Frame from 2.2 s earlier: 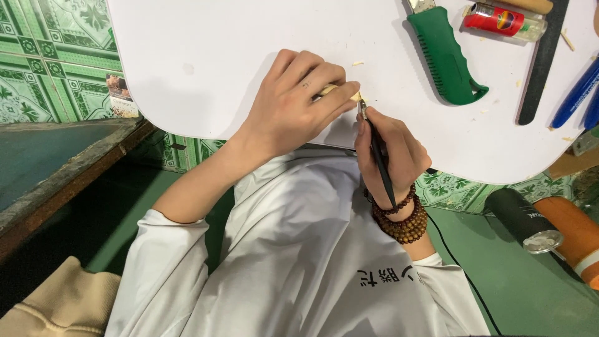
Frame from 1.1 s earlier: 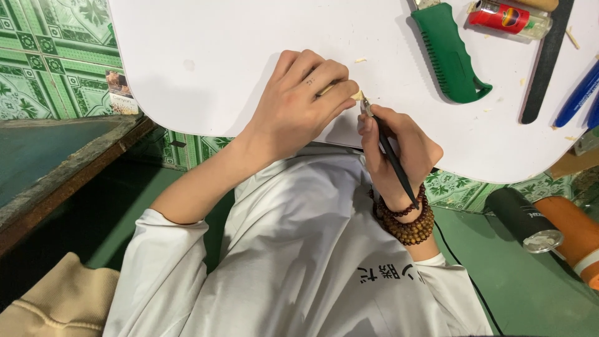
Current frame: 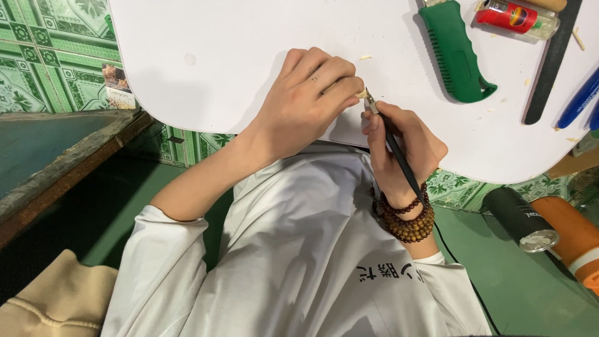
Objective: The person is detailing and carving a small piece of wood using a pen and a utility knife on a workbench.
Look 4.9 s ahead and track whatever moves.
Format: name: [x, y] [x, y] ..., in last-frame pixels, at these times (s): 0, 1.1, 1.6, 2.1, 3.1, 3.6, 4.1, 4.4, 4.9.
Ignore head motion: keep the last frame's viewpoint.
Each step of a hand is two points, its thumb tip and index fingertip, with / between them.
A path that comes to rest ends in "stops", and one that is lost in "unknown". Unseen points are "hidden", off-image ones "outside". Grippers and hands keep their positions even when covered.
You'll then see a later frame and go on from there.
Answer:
small pointed piece of wood: [359, 94] [359, 97] [358, 96] [360, 96] [356, 96] [357, 97] [362, 98] [359, 98] [343, 97]
black pen-style carving knife: [396, 150] [376, 155] [385, 157] [384, 155] [378, 159] [372, 159] [373, 161] [372, 160] [402, 164]
right hand: [378, 116]/[379, 109] [367, 123]/[373, 116] [371, 127]/[377, 117] [369, 123]/[375, 115] [368, 126]/[374, 117] [364, 127]/[371, 118] [365, 128]/[369, 119] [365, 126]/[370, 116] [387, 128]/[396, 121]

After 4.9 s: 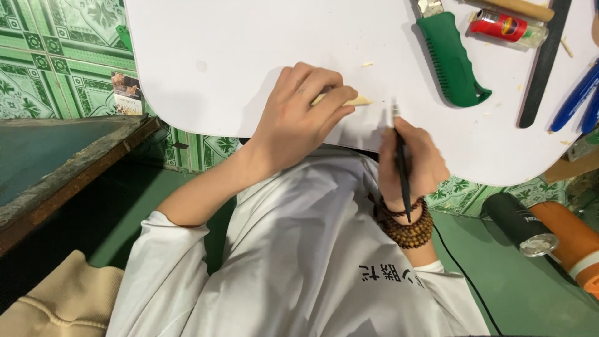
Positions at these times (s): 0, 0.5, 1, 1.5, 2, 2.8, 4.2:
small pointed piece of wood: [344, 99] [349, 123] [336, 110] [339, 91] [380, 107] [401, 109] [407, 106]
black pen-style carving knife: [402, 161] [395, 104] [386, 75] stops
green-handled utility knife: [443, 42] [443, 42] [431, 25] [485, 62] [397, 133] [411, 141] [418, 134]
left hand: [351, 99]/[348, 96] [356, 138]/[369, 112] [331, 124]/[364, 98] [330, 117]/[361, 92] [369, 146]/[397, 93] [388, 151]/[418, 96] [402, 143]/[433, 85]
right hand: [387, 129]/[396, 122] [418, 80]/[396, 62] [416, 68]/[436, 43] [453, 96]/[488, 60] [392, 163]/[418, 119] [409, 175]/[422, 124] [398, 161]/[426, 108]

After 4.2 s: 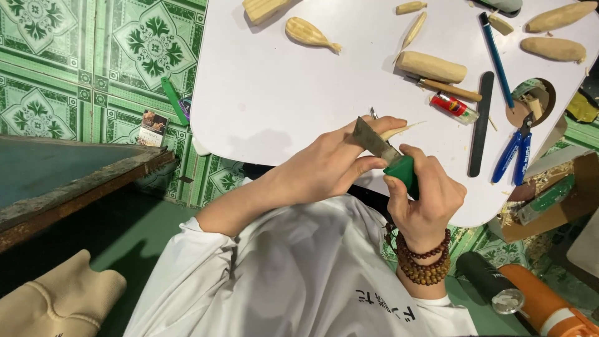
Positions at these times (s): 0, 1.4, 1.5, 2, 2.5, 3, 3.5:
small pointed piece of wood: [389, 133] [396, 140] [393, 141] [396, 145] [396, 144] [378, 149] [393, 143]
left hand: [387, 157]/[403, 121] [388, 164]/[406, 142] [388, 169]/[406, 142] [388, 164]/[398, 142] [392, 167]/[400, 150] [394, 153]/[392, 145] [395, 170]/[405, 133]
right hand: [384, 176]/[400, 145] [395, 183]/[406, 153] [397, 186]/[405, 155] [393, 182]/[411, 149] [389, 185]/[402, 149] [388, 174]/[417, 143] [391, 187]/[401, 149]

